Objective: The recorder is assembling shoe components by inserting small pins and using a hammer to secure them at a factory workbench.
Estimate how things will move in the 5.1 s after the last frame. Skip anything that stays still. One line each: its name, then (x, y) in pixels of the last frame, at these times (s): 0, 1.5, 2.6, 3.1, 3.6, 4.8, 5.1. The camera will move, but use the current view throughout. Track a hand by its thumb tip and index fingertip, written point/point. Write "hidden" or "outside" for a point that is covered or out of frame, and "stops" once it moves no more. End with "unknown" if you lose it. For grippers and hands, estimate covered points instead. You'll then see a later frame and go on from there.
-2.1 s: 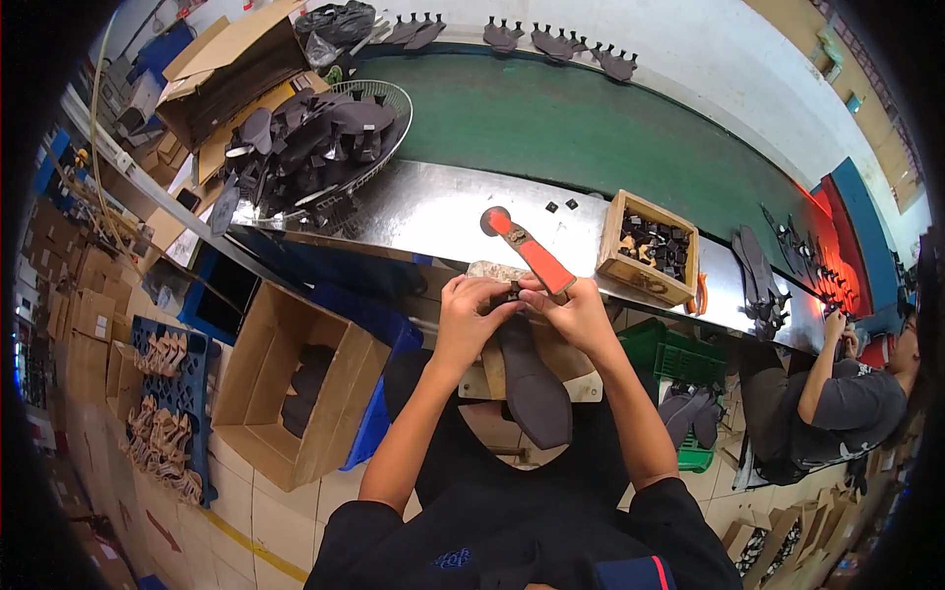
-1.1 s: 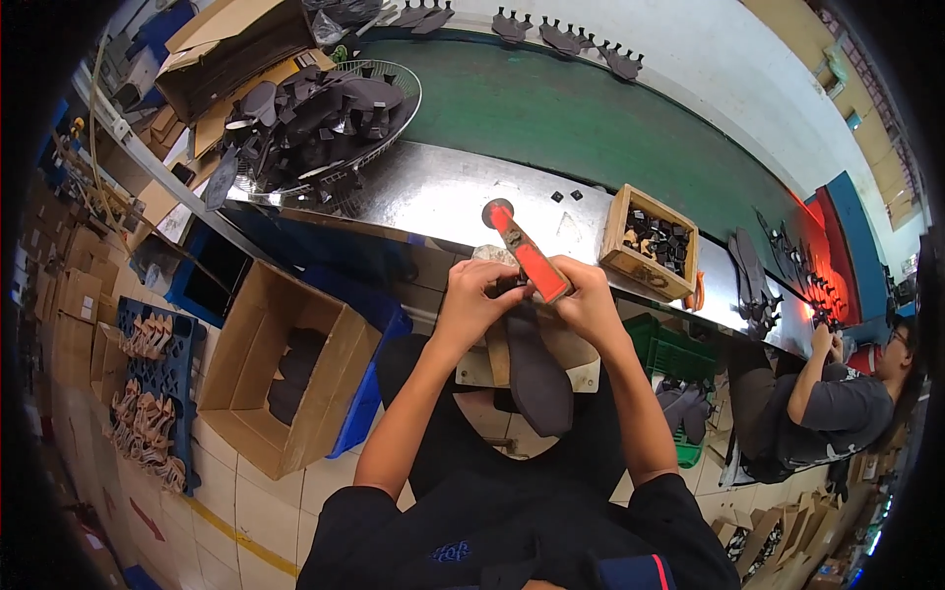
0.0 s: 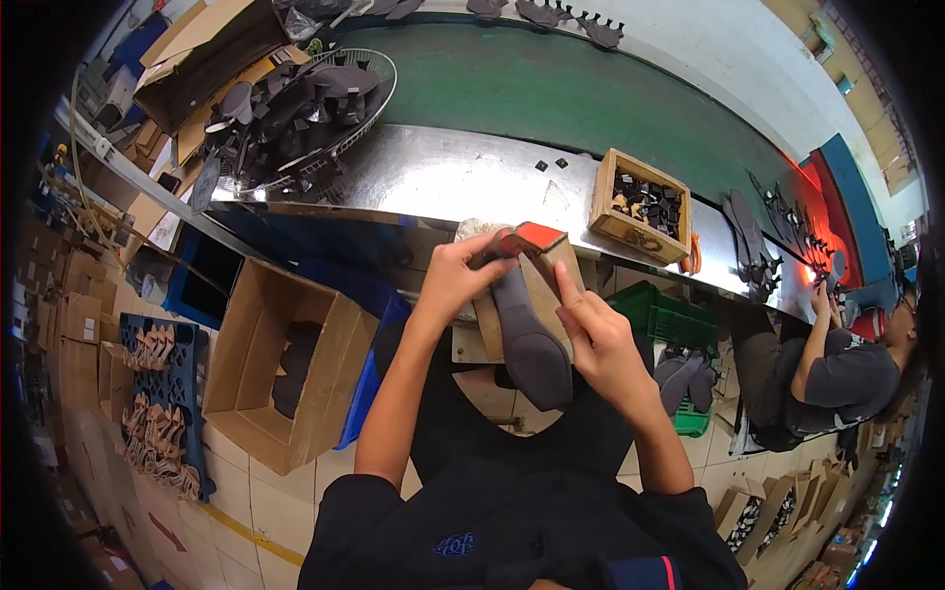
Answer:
red-headed hammer with wooden handle: (546, 263) (540, 311) (540, 311) (540, 311) (540, 311) (671, 324) (670, 276)
dark heeled shoe sole: (529, 336) (553, 548) (716, 388) hidden hidden hidden hidden
dark heeled shoe sole: hidden hidden hidden (755, 235) (539, 364) (590, 284) (590, 284)
small black heel tip: (540, 165) (540, 165) (540, 165) (540, 165) (540, 165) (577, 252) (590, 289)
left hand: (510, 270)/(493, 222) (585, 502)/(596, 529) (646, 376)/(656, 341) (639, 310)/(639, 272) (564, 340)/(531, 256) (544, 182)/(544, 174) (584, 310)/(601, 303)
right hand: (572, 319)/(567, 261) (611, 502)/(573, 470) (753, 294)/(760, 295) (782, 207)/(784, 210) (563, 365)/(599, 282) (644, 321)/(635, 319) (620, 288)/(611, 276)

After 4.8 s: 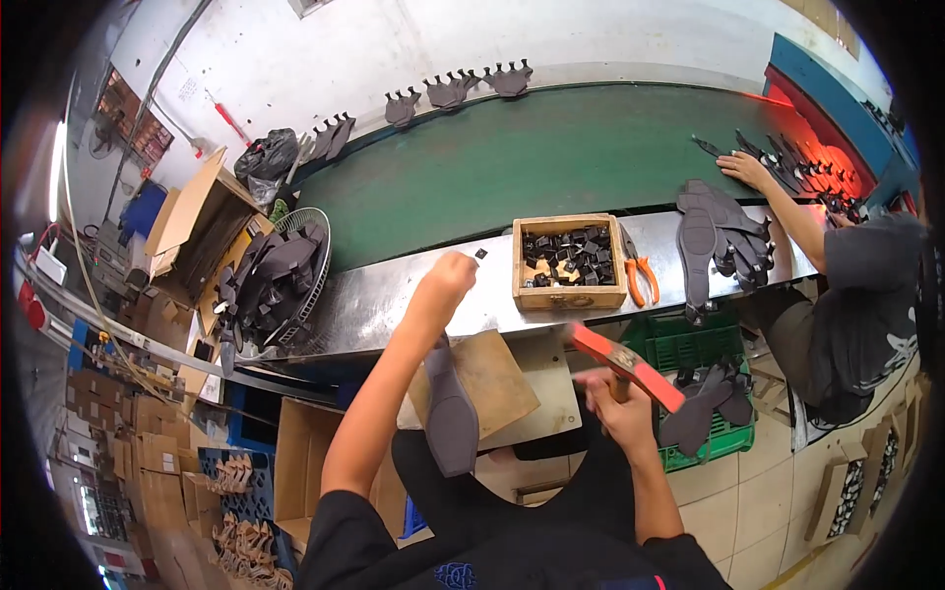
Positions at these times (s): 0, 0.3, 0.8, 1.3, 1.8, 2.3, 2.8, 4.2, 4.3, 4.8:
red-headed hammer with wooden handle: (622, 376) (549, 353) (479, 318) (454, 349) (464, 332) (446, 381) (454, 366) (489, 400) stops
dark heeled shoe sole: (449, 409) (449, 409) (457, 422) (464, 444) (452, 444) (457, 446) (453, 441) outside outside (583, 531)
small black heel tip: (481, 349) (489, 385) (448, 343) (444, 360) (446, 361) (447, 361) (447, 362) (453, 557) (462, 548) (576, 473)
left hand: (465, 279)/(463, 272) (481, 408)/(489, 400) (452, 351)/(445, 337) (455, 373)/(446, 358) (451, 374)/(452, 358) (451, 376)/(452, 355) (462, 388)/(403, 326) (503, 564)/(526, 582) (512, 562)/(533, 581) (580, 488)/(587, 497)
right hand: (590, 382)/(585, 381) (497, 384)/(495, 371) (461, 354)/(458, 346) (450, 367)/(440, 351) (462, 368)/(455, 335) (464, 414)/(434, 370) (476, 414)/(436, 383) (502, 542)/(485, 557) (514, 538)/(493, 557) (617, 474)/(572, 456)

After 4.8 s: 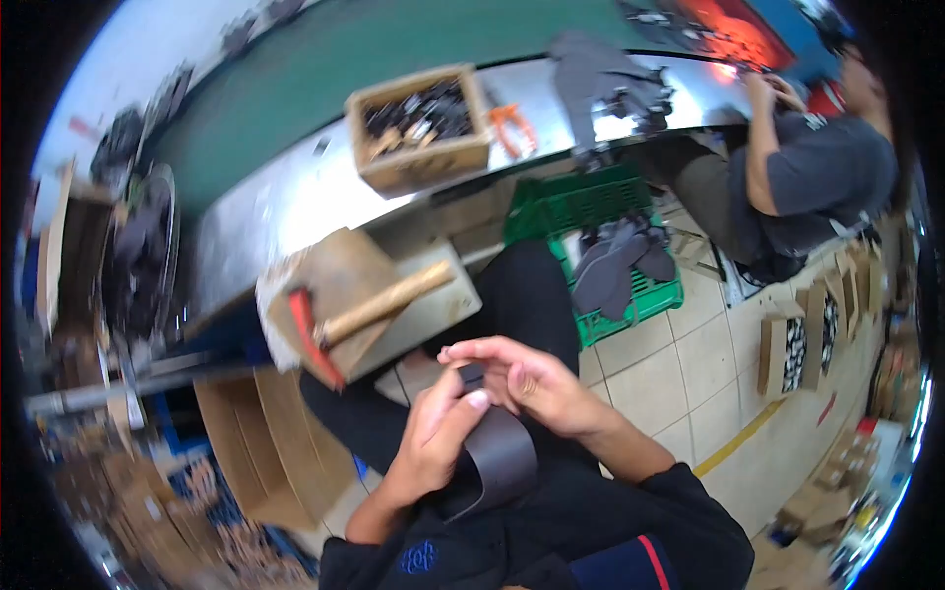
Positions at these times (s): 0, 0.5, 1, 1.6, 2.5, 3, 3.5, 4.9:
red-headed hammer with wooden handle: (362, 313) (362, 313) (412, 264) (496, 269) (563, 238) (327, 233) (303, 283) (260, 323)
dark heeled shoe sole: (496, 454) (629, 270) (637, 269) hidden hidden hidden hidden hidden
dark heeled shoe sole: (579, 94) (579, 94) (380, 141) (328, 351) (323, 379) (321, 362) (360, 362) (363, 355)
small black heel tip: hidden hidden hidden hidden (417, 194) (296, 276) (299, 304) (302, 287)
left hand: (486, 390)/(501, 399) (613, 184)/(584, 137) (297, 67)/(267, 48) (281, 290)/(271, 276) (398, 229)/(414, 197) (306, 285)/(280, 272) (323, 291)/(308, 284) (333, 314)/(251, 273)
right hand: (526, 365)/(469, 351) (626, 266)/(630, 262) (429, 287)/(434, 251) (478, 298)/(486, 291) (520, 250)/(502, 238) (305, 277)/(304, 266) (315, 288)/(293, 281) (294, 393)/(232, 354)

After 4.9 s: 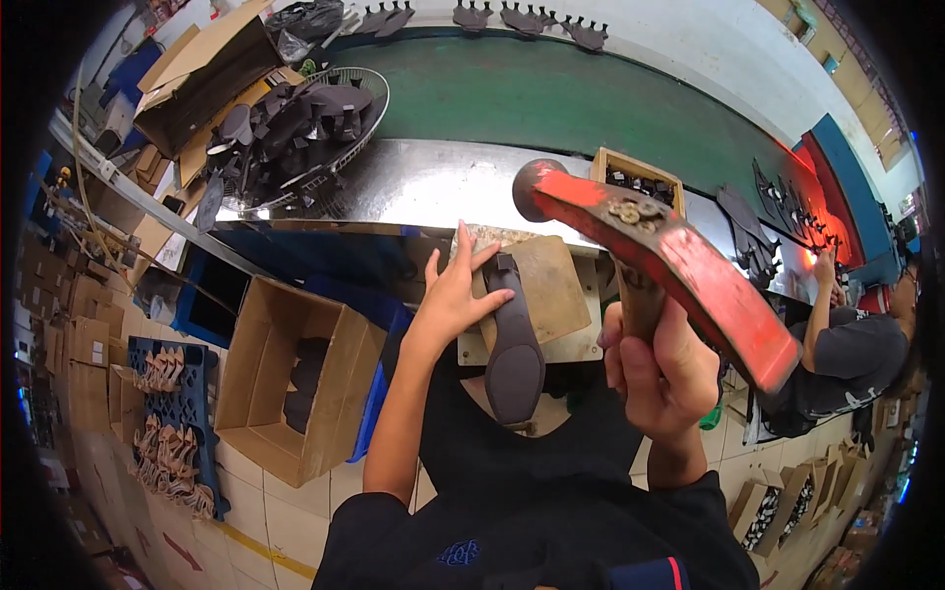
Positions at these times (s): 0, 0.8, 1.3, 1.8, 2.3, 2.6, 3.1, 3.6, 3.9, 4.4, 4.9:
red-headed hammer with wooden handle: (642, 265) (541, 270) (543, 312) (543, 312) (543, 312) (543, 312) (543, 312) (573, 325) (654, 391) (682, 364) (731, 288)
dark heeled shoe sole: (514, 347) (531, 423) (565, 515) (570, 483) (680, 381) stops
dark heeled shoe sole: hidden hidden hidden hidden (733, 243) (734, 244) (578, 318) (525, 338) (518, 327) (516, 315) (516, 315)
small black heel tip: (503, 261) (529, 366) (584, 437) hidden hidden hidden hidden hidden hidden hidden hidden
left hand: (512, 299)/(461, 218) (516, 377)/(529, 355) (580, 457)/(604, 455) (601, 425)/(597, 393) (615, 405)/(611, 380) (615, 398)/(611, 377) (640, 313)/(632, 261) (500, 278)/(465, 250) (493, 264)/(458, 226) (617, 192)/(621, 190) (666, 288)/(670, 268)
right hand: (603, 330)/(608, 269) (556, 310)/(553, 262) (608, 430)/(557, 446) (613, 411)/(607, 382) (723, 348)/(733, 342) (731, 243)/(740, 248) (679, 321)/(656, 265) (582, 354)/(608, 344) (636, 402)/(649, 411) (660, 364)/(659, 376) (688, 297)/(679, 284)

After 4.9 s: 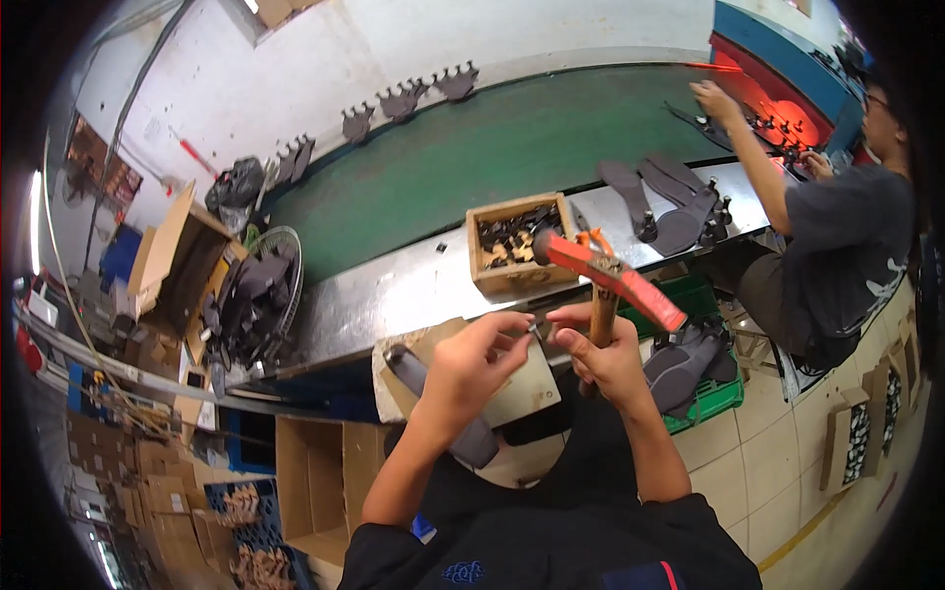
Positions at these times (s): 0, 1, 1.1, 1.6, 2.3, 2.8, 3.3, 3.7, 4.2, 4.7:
red-headed hammer with wooden handle: (604, 302) (440, 361) (450, 362) (433, 325) (407, 301) (402, 314) (403, 323) (399, 347) (418, 320) (404, 361)
dark heeled shoe sole: (450, 413) (450, 413) (450, 413) (466, 402) (467, 399) (481, 401) (478, 401) (470, 400) (470, 400) (479, 401)
small black heel tip: (536, 324) (417, 401) (424, 395) (413, 363) (404, 343) (404, 350) (403, 346) (403, 347) (404, 351) hidden
left hand: (525, 339)/(520, 319) (405, 406)/(420, 401) (411, 400)/(429, 392) (407, 361)/(390, 349) (407, 358)/(388, 344) (416, 362)/(404, 354) (412, 353)/(403, 343) (409, 356)/(403, 344) (427, 371)/(365, 336) (424, 371)/(391, 340)
right hand: (559, 335)/(553, 322) (416, 411)/(417, 385) (422, 409)/(427, 387) (421, 367)/(419, 357) (399, 337)/(406, 338) (404, 351)/(403, 342) (412, 345)/(403, 328) (431, 369)/(400, 335) (442, 375)/(405, 346) (438, 384)/(396, 357)

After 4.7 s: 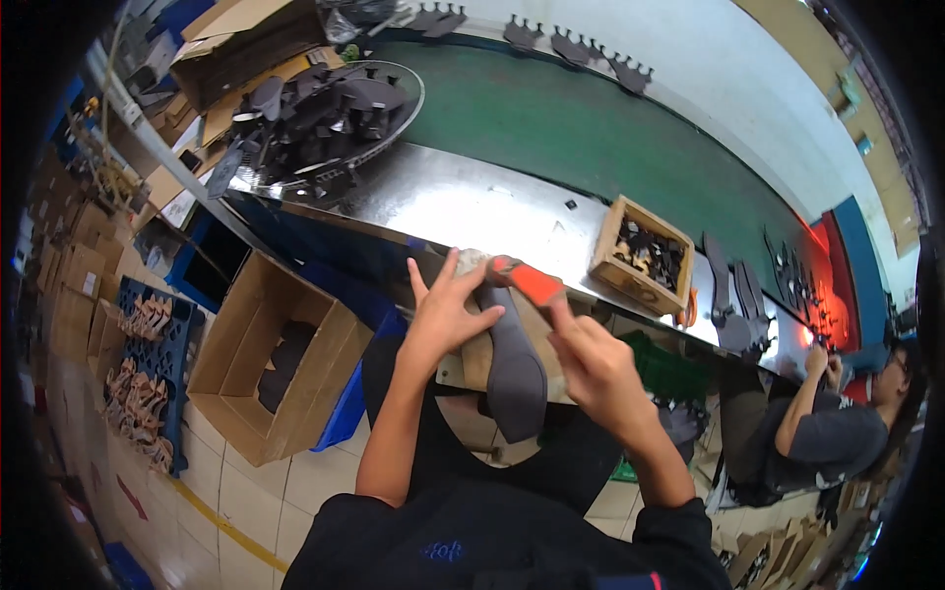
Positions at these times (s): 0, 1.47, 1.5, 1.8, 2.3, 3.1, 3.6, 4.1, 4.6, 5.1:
red-headed hammer with wooden handle: (543, 298) (531, 348) (531, 348) (531, 348) (531, 348) (531, 348) (531, 348) (531, 348) (558, 365) (584, 330)
dark heeled shoe sole: (512, 361) (601, 561) (602, 560) (612, 559) (597, 561) (623, 475) (292, 55) hidden hidden hidden
dark heeled shoe sole: (719, 279) (719, 279) (719, 279) (719, 279) (719, 279) (719, 279) (719, 279) (570, 245) (470, 372) (481, 350)
left hand: (495, 305)/(478, 253) (600, 522)/(611, 516) (601, 520)/(609, 517) (612, 519)/(614, 523) (604, 521)/(609, 530) (624, 466)/(630, 461) (264, 36)/(240, 47) (622, 307)/(616, 215) (497, 310)/(447, 250) (454, 275)/(449, 246)
right hand: (556, 340)/(546, 290) (588, 508)/(619, 485) (589, 504)/(621, 484) (685, 450)/(687, 449) (664, 477)/(608, 473) (671, 390)/(664, 374) (750, 318)/(758, 313) (684, 280)/(666, 279) (566, 390)/(591, 391) (562, 344)/(566, 334)

